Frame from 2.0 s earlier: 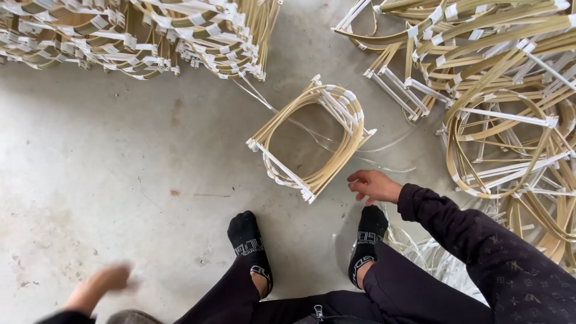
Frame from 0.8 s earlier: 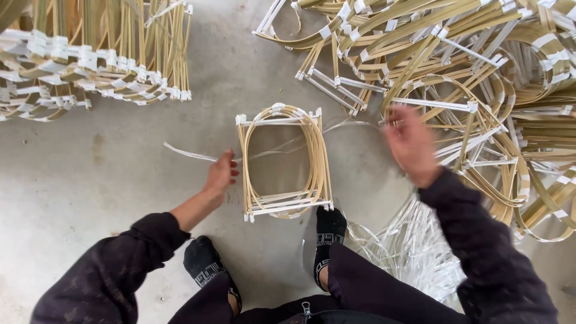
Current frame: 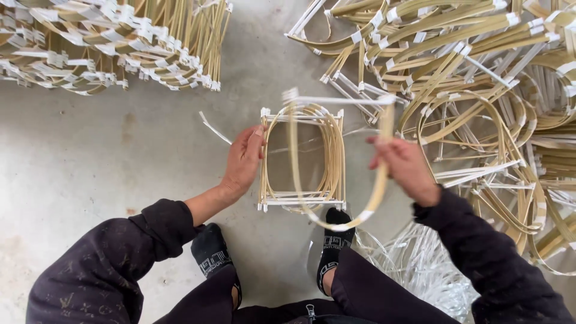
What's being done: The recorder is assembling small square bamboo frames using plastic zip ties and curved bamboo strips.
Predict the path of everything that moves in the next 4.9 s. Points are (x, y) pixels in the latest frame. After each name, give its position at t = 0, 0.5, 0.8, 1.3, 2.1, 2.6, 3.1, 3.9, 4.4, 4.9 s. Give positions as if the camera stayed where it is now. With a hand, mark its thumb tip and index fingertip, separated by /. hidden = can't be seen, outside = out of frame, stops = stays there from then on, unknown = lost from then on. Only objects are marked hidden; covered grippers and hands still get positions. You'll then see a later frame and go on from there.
stack of nested bamboo frames: (302, 158) (302, 158) (302, 158) (302, 158) (302, 158) (302, 158) (317, 161) (313, 162) stops
U-shaped bamboo frame with white crossbar: (340, 160) (309, 167) (309, 167) hidden hidden hidden hidden hidden hidden hidden
U-shaped bamboo frame with white crossbar: (335, 27) (341, 24) (366, 23) (304, 163) (304, 163) hidden hidden hidden hidden hidden
U-shaped bamboo frame with white crossbar: hidden hidden hidden hidden (441, 106) (314, 163) (319, 166) stops
thin white plastic tie: (225, 140) (225, 140) (225, 140) (225, 140) (225, 140) (225, 140) (225, 140) (215, 153) (242, 157) (253, 159)
left hand: (261, 133)/(269, 130) (273, 147)/(268, 122) (270, 137)/(267, 126) (258, 131)/(264, 128) (276, 147)/(272, 130) (272, 148)/(270, 133) (261, 143)/(266, 140) (255, 158)/(256, 156) (246, 158)/(247, 156) (250, 170)/(253, 166)
right hand: (381, 144)/(370, 148) (379, 40)/(374, 21) outside (351, 97)/(358, 81) (465, 151)/(454, 148) (358, 174)/(369, 143) (366, 150)/(347, 146) (384, 121)/(378, 114) (304, 163)/(300, 158) (303, 144)/(303, 140)

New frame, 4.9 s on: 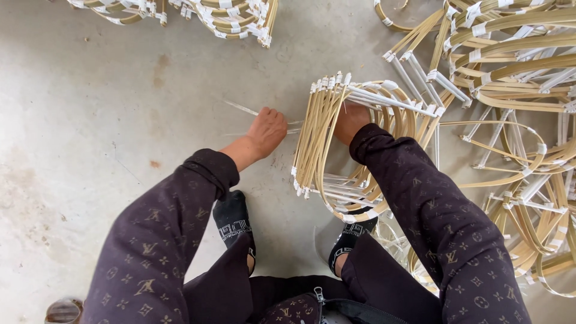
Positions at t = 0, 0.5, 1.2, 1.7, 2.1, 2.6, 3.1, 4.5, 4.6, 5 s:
thin white plastic tie: (292, 126) (281, 129) (298, 119) (295, 124) (349, 136) (351, 146) (359, 130) (349, 129) (345, 135) (325, 129)
left hand: (270, 134)/(275, 130) (252, 136)/(259, 134) (280, 123)/(284, 125) (255, 117)/(264, 116) (323, 138)/(333, 138) (337, 141)/(344, 137) (325, 141)/(334, 139) (329, 125)/(323, 135) (332, 138)/(336, 121) (311, 126)/(311, 124)
right hand: (332, 117)/(333, 112) (330, 120)/(328, 114) (338, 143)/(337, 130) (344, 140)/(337, 132) (338, 140)/(331, 127) (331, 137)/(328, 122) (343, 124)/(341, 133) (314, 130)/(314, 127) (315, 132)/(314, 122) (325, 132)/(323, 126)

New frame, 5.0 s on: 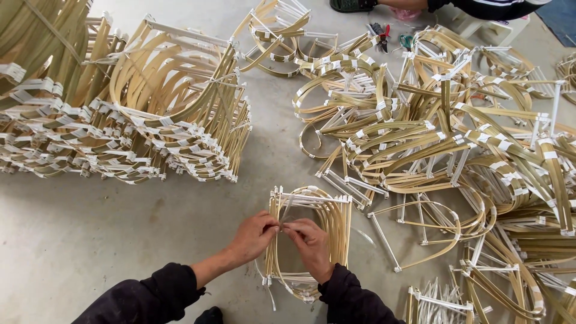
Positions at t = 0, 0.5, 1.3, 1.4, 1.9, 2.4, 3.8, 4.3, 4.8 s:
thin white plastic tie: (281, 225) (281, 227) (280, 226) (284, 222) (284, 212) stops
thin white plastic tie: hidden hidden hidden hidden (354, 209) (334, 237) (358, 247) (357, 246) (346, 242)
left hand: (278, 228)/(278, 227) (274, 231)/(273, 230) (277, 231)/(271, 230) (276, 231)/(271, 229) (303, 241)/(303, 229) (283, 231)/(285, 227) (339, 288)/(350, 243) (347, 257)/(348, 259) (348, 259)/(351, 255)
right hand: (287, 230)/(285, 225) (285, 228)/(284, 228) (287, 228)/(282, 227) (293, 220)/(293, 218) (369, 191)/(367, 184) (350, 251)/(354, 251) (364, 270)/(361, 263) (362, 242)/(356, 231) (342, 247)/(339, 246)

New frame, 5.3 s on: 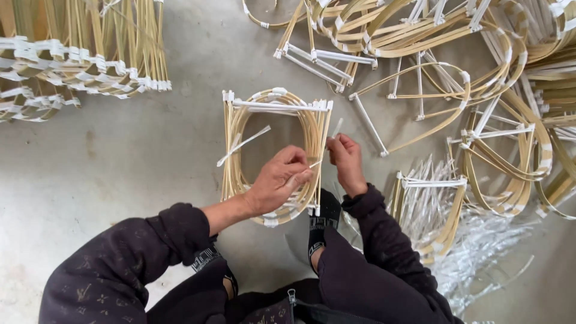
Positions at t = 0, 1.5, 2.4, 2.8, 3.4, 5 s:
thin white plastic tie: (322, 157) (336, 161) (322, 157) (319, 166) (320, 169) hidden
left hand: (308, 176)/(307, 178) (340, 153)/(324, 168) (318, 165)/(314, 163) (311, 161)/(312, 158) (315, 170)/(313, 165) unknown
right hand: (331, 139)/(328, 148) (315, 160)/(313, 160) (325, 158)/(322, 155) (317, 168)/(313, 162) (327, 168)/(322, 160) (318, 164)/(313, 161)

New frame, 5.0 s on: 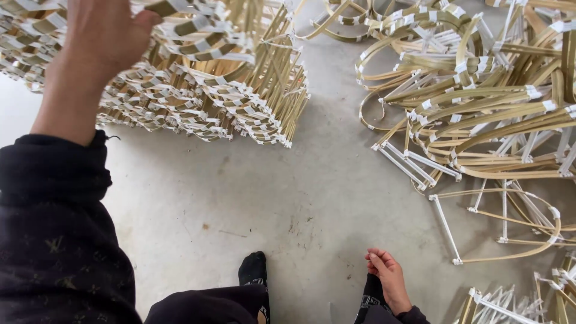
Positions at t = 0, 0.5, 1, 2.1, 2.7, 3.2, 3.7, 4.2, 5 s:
pair of white plastic ties: hidden hidden hidden hidden (432, 288) (370, 249) (359, 250) (350, 230) (353, 228)
small bunch of bamboo frames: (409, 164) (409, 164) (409, 164) (409, 164) (409, 164) (409, 164) (409, 164) (400, 182) (377, 166)
right hand: (374, 256)/(369, 252) (380, 263)/(376, 260) (444, 315)/(442, 309) outside/(415, 316) (430, 308)/(438, 310) (415, 221)/(413, 220) (438, 271)/(447, 272) (411, 210)/(422, 194) (406, 195)/(409, 189)

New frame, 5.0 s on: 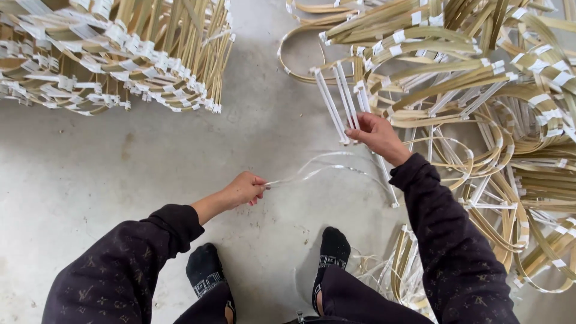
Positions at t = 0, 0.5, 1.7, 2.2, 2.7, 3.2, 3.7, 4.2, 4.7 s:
pair of white plastic ties: (311, 171) (306, 175) (306, 179) (285, 174) (332, 249) stops
small bunch of bamboo frames: (342, 102) (341, 98) (347, 98) (352, 89) (284, 119) (281, 139) (303, 143) (331, 134) (309, 158)
left hand: (262, 188)/(269, 190) (261, 190)/(268, 193) (262, 191)/(267, 195) (280, 180)/(279, 167) (303, 161)/(310, 158) (302, 170)/(303, 166) (309, 195)/(315, 185) (305, 187)/(316, 177) (306, 174)/(316, 149)
right hand: (350, 132)/(352, 125) (347, 144)/(353, 119) (358, 140)/(362, 126) (343, 146)/(355, 135) (315, 165)/(322, 153) (322, 169)/(313, 158) (318, 164)/(308, 161) (330, 160)/(319, 155) (325, 190)/(321, 178)

